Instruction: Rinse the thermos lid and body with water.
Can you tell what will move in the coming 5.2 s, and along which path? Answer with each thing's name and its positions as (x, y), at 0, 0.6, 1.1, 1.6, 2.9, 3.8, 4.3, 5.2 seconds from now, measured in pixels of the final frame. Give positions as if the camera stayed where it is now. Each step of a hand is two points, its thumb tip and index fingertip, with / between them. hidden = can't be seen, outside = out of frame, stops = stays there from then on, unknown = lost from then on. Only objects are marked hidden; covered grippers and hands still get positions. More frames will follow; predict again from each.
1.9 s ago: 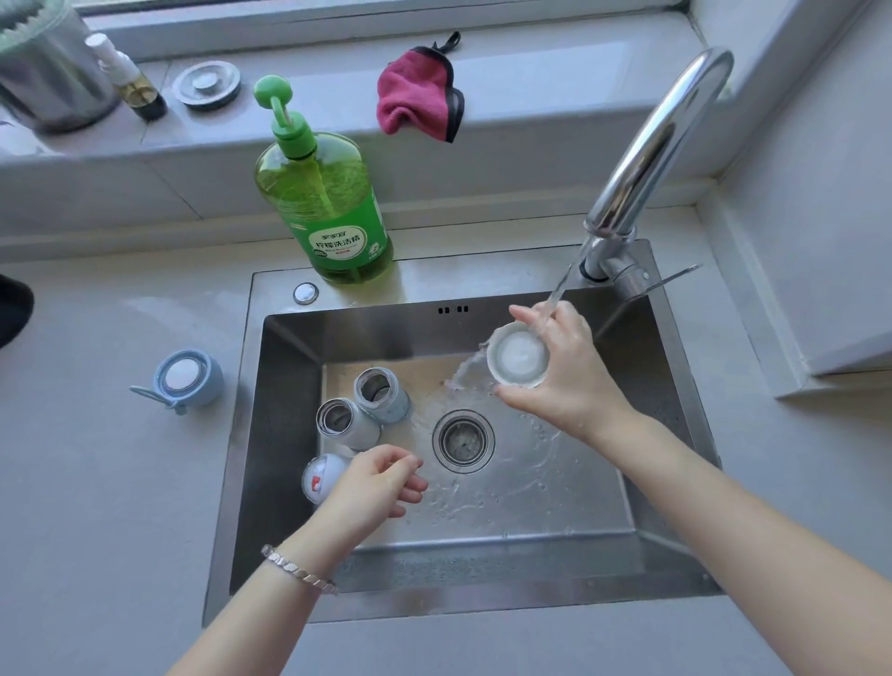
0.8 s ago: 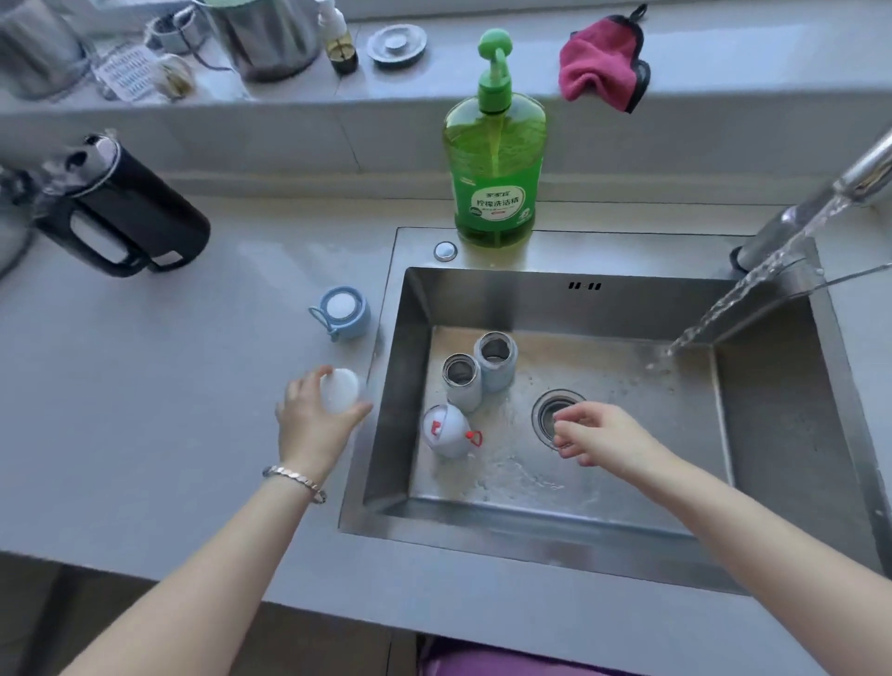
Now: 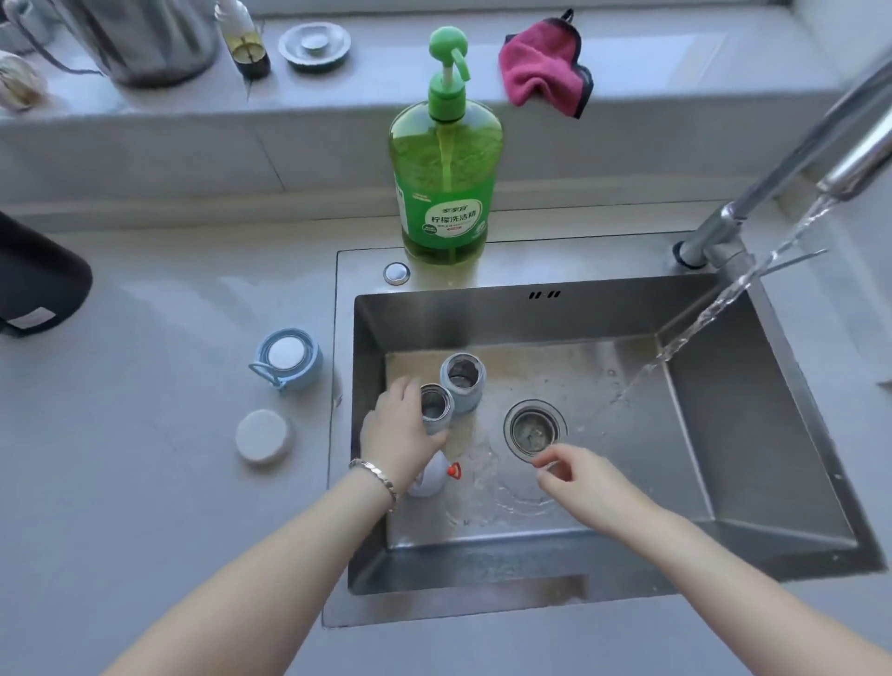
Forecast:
tall white thermos body: (433, 408) (512, 419) (627, 366) (639, 369) (634, 354) (590, 363) (591, 362) (572, 362)
left hand: (446, 423)/(424, 379) (512, 405)/(495, 381) (655, 341)/(643, 317) (640, 338)/(636, 314) (589, 299)/(614, 343) (542, 351)/(563, 364) (559, 316)/(552, 311) (535, 339)/(541, 355)
right hand: (533, 467)/(526, 464) (614, 452)/(601, 444) (690, 304)/(692, 359) (727, 322)/(711, 346) (768, 312)/(748, 309) (732, 292)/(710, 320) (704, 305)/(668, 333) (672, 375)/(676, 299)

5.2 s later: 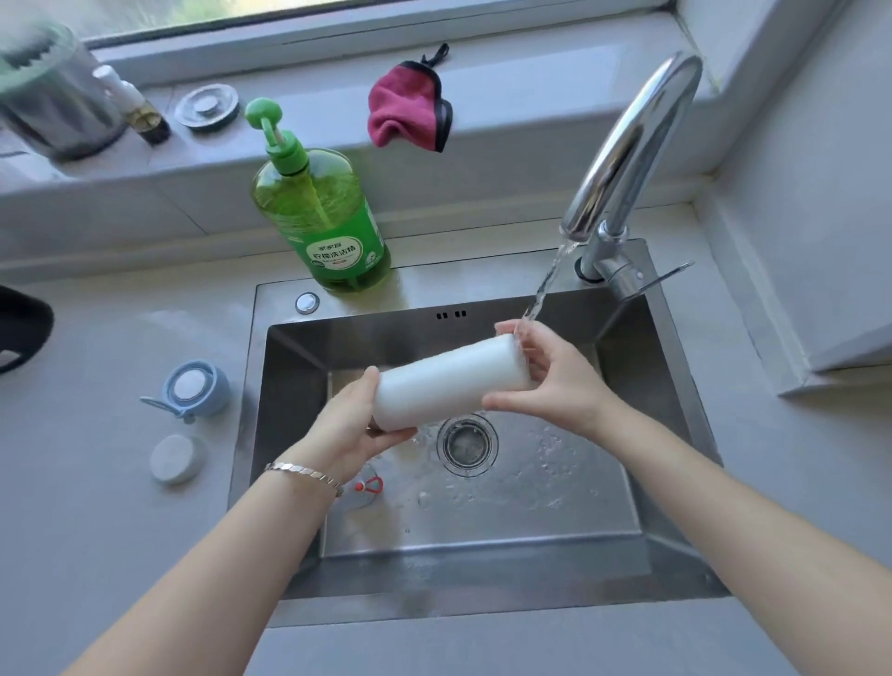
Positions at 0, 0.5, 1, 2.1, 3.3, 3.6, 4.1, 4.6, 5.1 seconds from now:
tall white thermos body: (449, 383) (521, 392) (515, 407) (593, 459) (520, 403) (491, 405) (489, 426) (406, 466) (475, 454)
left hand: (380, 368)/(391, 383) (510, 365)/(494, 318) (427, 439)/(435, 428) (416, 484)/(421, 478) (402, 478)/(407, 467) (402, 472)/(407, 462) (430, 490)/(420, 455) (409, 476)/(400, 437) (469, 510)/(453, 457)
right hand: (481, 402)/(490, 329) (490, 423)/(500, 347) (488, 425)/(517, 368) (568, 487)/(569, 436) (491, 416)/(516, 357) (468, 417)/(489, 358) (475, 427)/(491, 372) (521, 458)/(521, 460) (487, 428)/(489, 442)

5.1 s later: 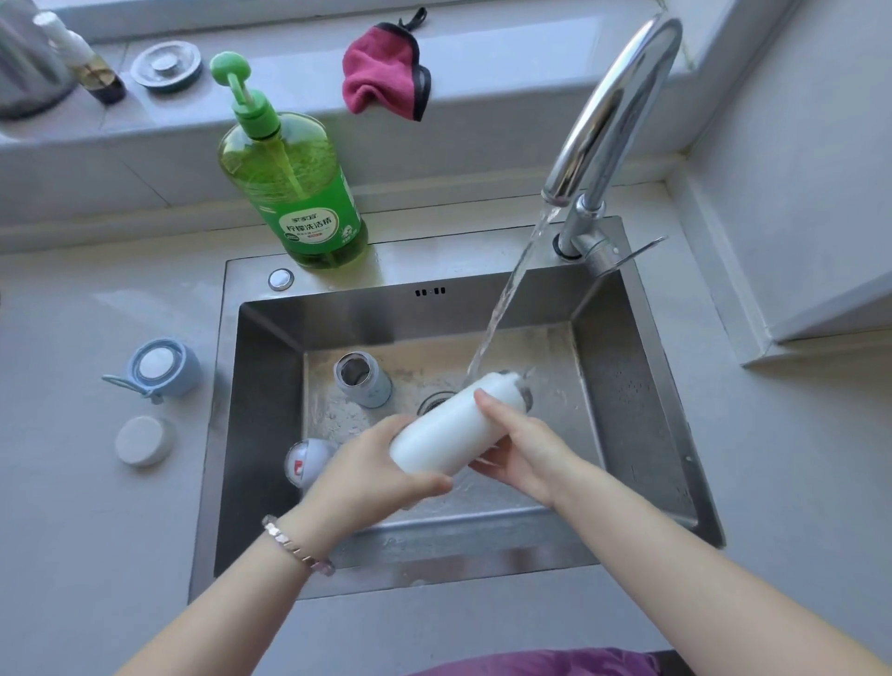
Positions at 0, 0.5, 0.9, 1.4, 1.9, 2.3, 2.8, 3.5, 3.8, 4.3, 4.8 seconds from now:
tall white thermos body: (457, 425) (489, 370) (492, 371) (500, 382) (555, 364) (528, 382) (550, 407) (578, 510) (636, 525) (490, 505) (111, 478)
left hand: (452, 478)/(435, 428) (388, 454)/(386, 438) (380, 439)/(385, 426) (379, 440)/(384, 428) (498, 289)/(504, 339) (500, 316)/(472, 351) (440, 311)/(450, 311) (348, 530)/(356, 535) (361, 523)/(369, 529) (331, 538)/(330, 501) (27, 541)/outside
right hand: (468, 399)/(470, 415) (450, 394)/(478, 333) (459, 386)/(483, 329) (462, 392)/(475, 329) (500, 389)/(488, 309) (486, 392)/(482, 340) (493, 386)/(509, 356) (491, 485)/(519, 496) (546, 539)/(577, 524) (395, 553)/(402, 497) (234, 530)/(224, 457)

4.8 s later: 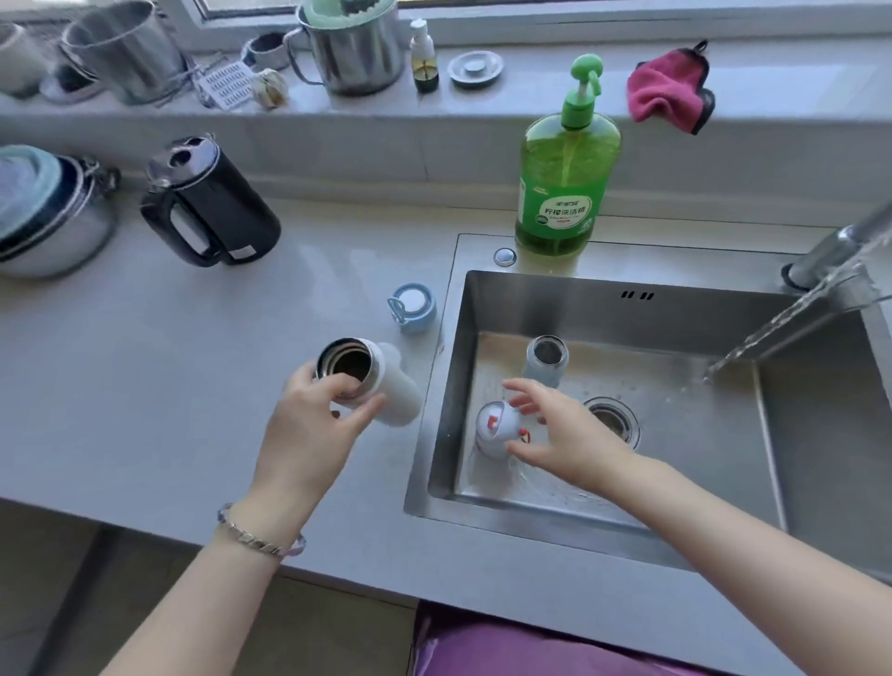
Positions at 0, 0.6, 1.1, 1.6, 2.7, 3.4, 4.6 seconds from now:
tall white thermos body: (374, 381) (345, 393) (339, 398) stops
domed white lid with red loop: (499, 428) (499, 428) (499, 427) (545, 405) (744, 334) (684, 349) (714, 337)
left hand: (382, 394)/(370, 397) (375, 406)/(351, 364) (518, 439)/(509, 389) (583, 409)/(564, 378) (827, 347)/(816, 303) (734, 342)/(732, 304) (781, 331)/(729, 302)
right hand: (502, 441)/(496, 380) (574, 445)/(565, 428) (659, 485)/(648, 468) (670, 468)/(659, 448) (792, 296)/(738, 306) (761, 325)/(749, 317) (768, 284)/(781, 319)

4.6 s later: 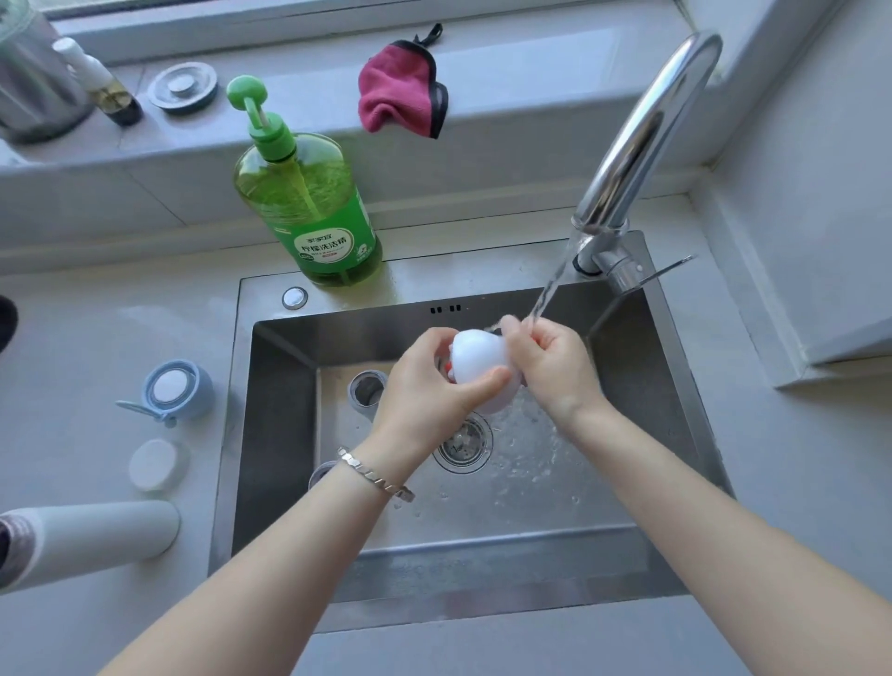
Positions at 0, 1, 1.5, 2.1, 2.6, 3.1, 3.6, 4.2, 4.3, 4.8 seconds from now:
domed white lid with red loop: (484, 368) (517, 356) (517, 368) (527, 375) (568, 382) (491, 379) (511, 380) (411, 502) (334, 543) outside
left hand: (513, 371)/(474, 338) (540, 391)/(510, 315) (466, 396)/(473, 374) (507, 400)/(495, 413) (425, 432)/(434, 434) (399, 430)/(411, 429) (400, 430)/(410, 430) (389, 551)/(361, 490) (368, 573)/(329, 502) outside/(38, 667)
right hand: (499, 316)/(515, 354) (534, 310)/(512, 325) (528, 332)/(483, 352) (546, 343)/(500, 356) (541, 395)/(556, 347) (500, 354)/(460, 364) (512, 350)/(503, 350) (401, 563)/(391, 457) (330, 595)/(313, 488) (267, 590)/(231, 536)

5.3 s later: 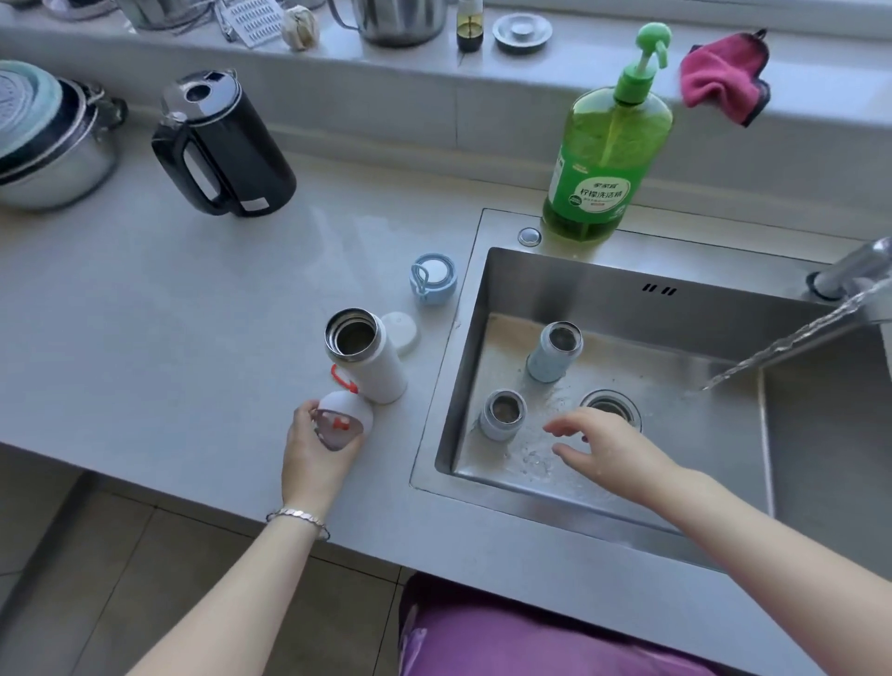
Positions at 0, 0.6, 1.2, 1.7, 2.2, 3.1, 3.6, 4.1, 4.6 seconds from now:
short patterned thermos body: (503, 415) (505, 414) (553, 398) (740, 352) (771, 359) (747, 356) (687, 346) (781, 372) (746, 366)
left hand: (365, 432)/(325, 403) (511, 417)/(509, 410) (575, 399)/(566, 413) (811, 312)/(753, 348) (781, 324)/(811, 331) (740, 309)/(748, 340) (684, 316)/(701, 338) (814, 319)/(792, 337) (740, 343)/(775, 323)
right hand: (551, 440)/(538, 423) (647, 442)/(633, 431) (729, 455)/(711, 441) (827, 292)/(773, 337) (858, 321)/(811, 342) (875, 327)/(841, 317) (739, 316)/(759, 276) (827, 413)/(856, 340) (747, 378)/(798, 334)

